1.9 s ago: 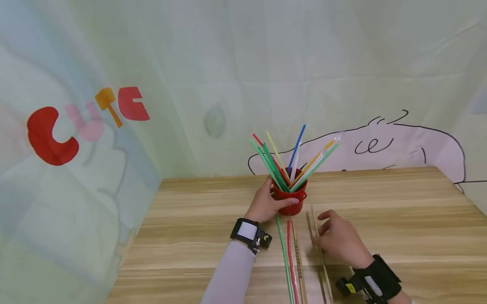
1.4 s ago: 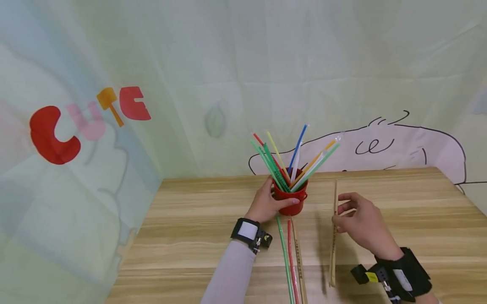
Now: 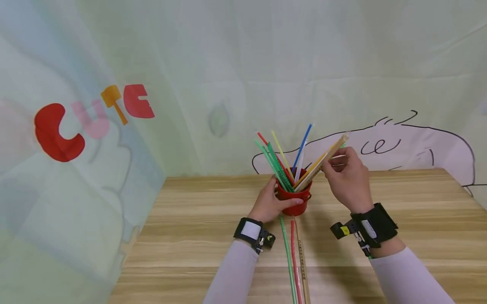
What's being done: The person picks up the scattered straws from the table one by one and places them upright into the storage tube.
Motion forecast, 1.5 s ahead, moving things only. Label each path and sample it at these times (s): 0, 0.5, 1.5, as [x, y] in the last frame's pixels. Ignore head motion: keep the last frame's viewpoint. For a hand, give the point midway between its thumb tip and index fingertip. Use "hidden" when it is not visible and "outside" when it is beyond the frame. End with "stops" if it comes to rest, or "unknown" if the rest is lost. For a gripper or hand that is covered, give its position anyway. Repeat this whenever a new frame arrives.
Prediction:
right hand: [317, 158] [309, 169] [298, 183]

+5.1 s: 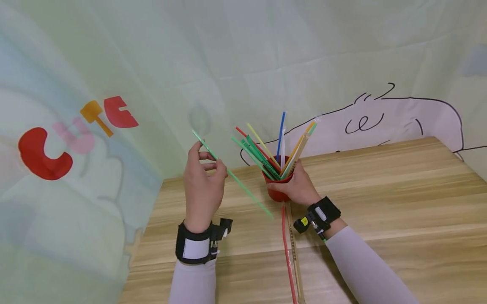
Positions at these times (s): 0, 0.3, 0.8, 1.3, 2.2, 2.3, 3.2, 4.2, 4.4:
green straw: [232, 174] [229, 155] [245, 157] [253, 162] stops
left hand: [203, 151] [199, 139] [225, 146] [238, 157] [264, 176] [269, 177] stops
right hand: [265, 170] [266, 171] [265, 171] [266, 170] [265, 171] [264, 171] [264, 171] [291, 181] [290, 200]

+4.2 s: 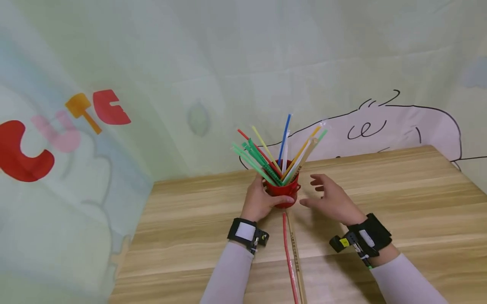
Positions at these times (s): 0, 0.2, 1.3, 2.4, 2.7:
brown paper-wrapped straw: [296, 258] [296, 258] [298, 259] [337, 186] [339, 145]
right hand: [295, 187] [295, 206] [281, 247] [328, 180] [324, 146]

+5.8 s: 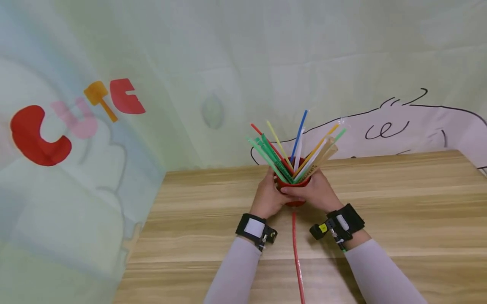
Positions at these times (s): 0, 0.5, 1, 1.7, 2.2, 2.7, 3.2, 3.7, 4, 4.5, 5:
red straw in clear wrapper: [297, 258] [297, 258] [297, 258] [286, 259] [267, 247] [251, 216] [239, 182] [238, 166] [239, 156] [256, 158] [266, 161]
left hand: [282, 177] [284, 178] [277, 194] [277, 221] [257, 207] [231, 183] [215, 162] [210, 153] [213, 146] [235, 148] [247, 151]

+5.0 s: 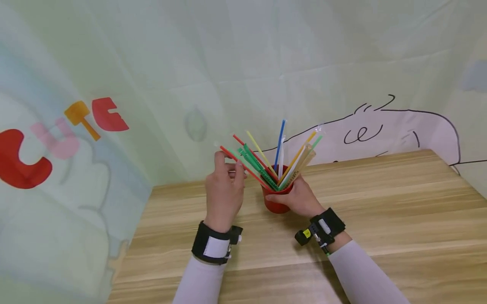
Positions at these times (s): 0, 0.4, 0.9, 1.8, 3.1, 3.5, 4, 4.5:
left hand: [229, 161] [235, 163] [238, 165] [259, 186] [268, 187] stops

